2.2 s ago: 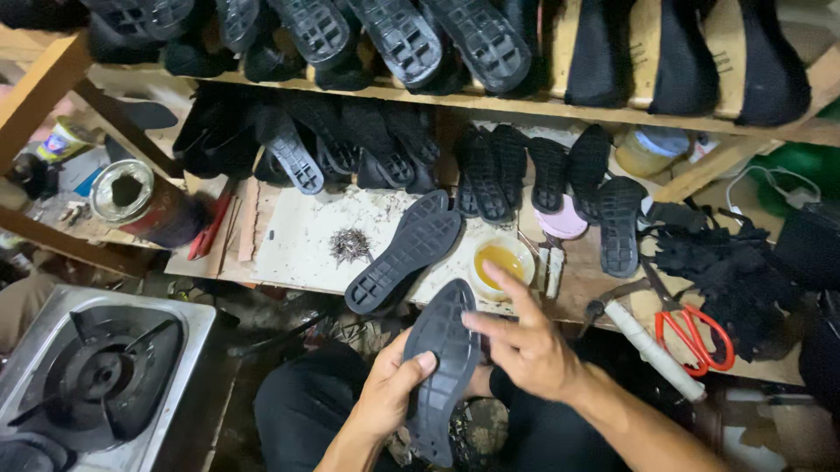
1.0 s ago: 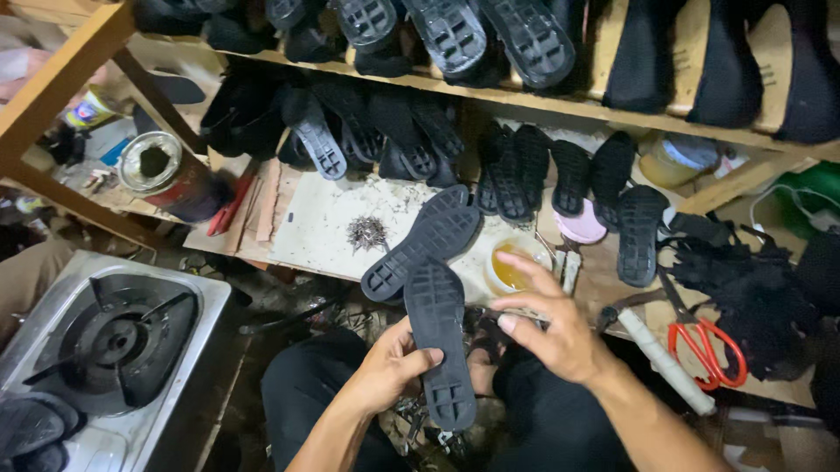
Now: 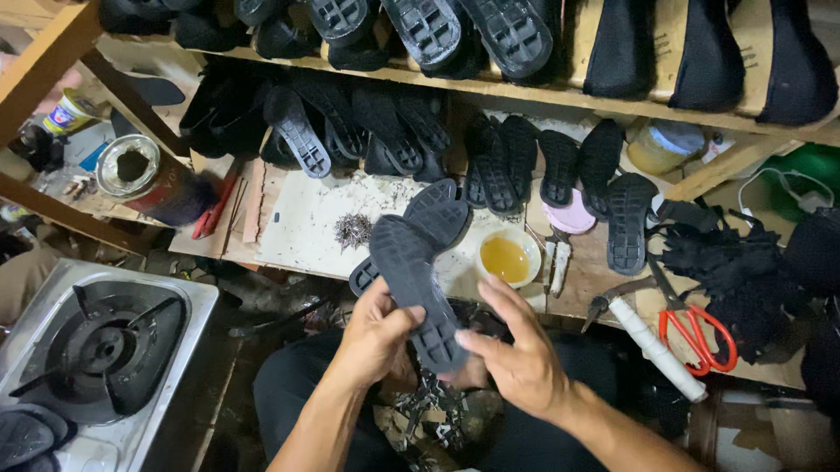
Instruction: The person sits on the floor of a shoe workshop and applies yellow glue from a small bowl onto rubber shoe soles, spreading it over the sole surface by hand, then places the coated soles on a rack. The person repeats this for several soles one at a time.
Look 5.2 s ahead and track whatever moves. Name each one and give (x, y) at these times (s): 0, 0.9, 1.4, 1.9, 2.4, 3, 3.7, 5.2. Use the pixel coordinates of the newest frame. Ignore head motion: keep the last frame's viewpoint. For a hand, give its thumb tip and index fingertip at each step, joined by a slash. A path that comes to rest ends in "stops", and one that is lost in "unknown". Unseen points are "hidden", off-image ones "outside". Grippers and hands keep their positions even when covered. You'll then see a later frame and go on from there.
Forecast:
black rubber shoe sole: (416, 291) (457, 354) (427, 350) (445, 365) (436, 331) (431, 335) (426, 306) (417, 364)
left hand: (419, 313)/(425, 276) (455, 373)/(462, 326) (429, 352)/(432, 314) (445, 368)/(459, 318) (435, 329)/(435, 303) (428, 349)/(437, 304) (433, 328)/(422, 266) (336, 341)/(423, 307)
right hand: (474, 342)/(454, 332) (476, 316)/(473, 267) (503, 286)/(517, 282) (504, 318)/(477, 295) (481, 369)/(466, 347) (487, 357)/(459, 351) (482, 326)/(456, 313) (510, 298)/(499, 293)

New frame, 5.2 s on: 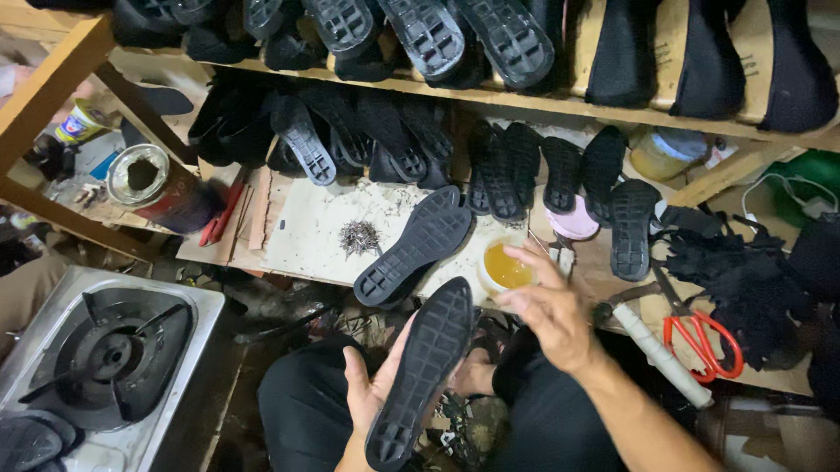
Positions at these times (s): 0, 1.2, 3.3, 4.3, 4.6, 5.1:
black rubber shoe sole: (421, 371) (406, 312) hidden hidden hidden hidden
black rubber shoe sole: (415, 244) (415, 244) (415, 244) (427, 237) (433, 316) (444, 348)
left hand: (341, 348)/(428, 314) (328, 293)/(390, 246) (269, 157)/(283, 119) (421, 261)/(407, 255) (422, 294)/(436, 291) (437, 325)/(455, 303)
right hand: (514, 304)/(503, 299) (430, 412)/(421, 371) outside (504, 311)/(516, 273) (513, 300)/(527, 295) (498, 328)/(469, 311)

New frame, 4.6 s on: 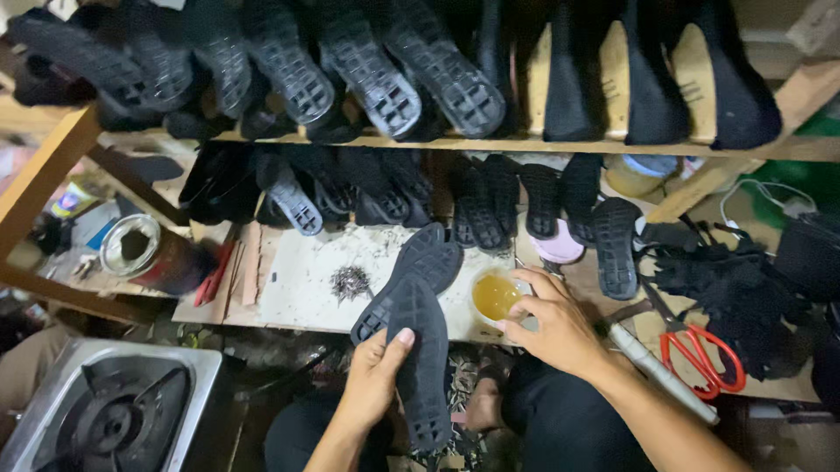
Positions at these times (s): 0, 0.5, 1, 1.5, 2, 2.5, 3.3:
black rubber shoe sole: (420, 357) (432, 391) (427, 369) (425, 362) (434, 383) (421, 365) (412, 362)
left hand: (409, 333)/(424, 328) (424, 365)/(442, 339) (413, 348)/(422, 320) (424, 361)/(430, 334) (429, 386)/(439, 343) (413, 371)/(425, 334) (413, 381)/(423, 334)
right hand: (501, 330)/(515, 323) (485, 363)/(452, 350) (481, 388)/(453, 376) (462, 395)/(458, 344) (478, 372)/(443, 347) (473, 389)/(448, 391) (485, 330)/(495, 307)

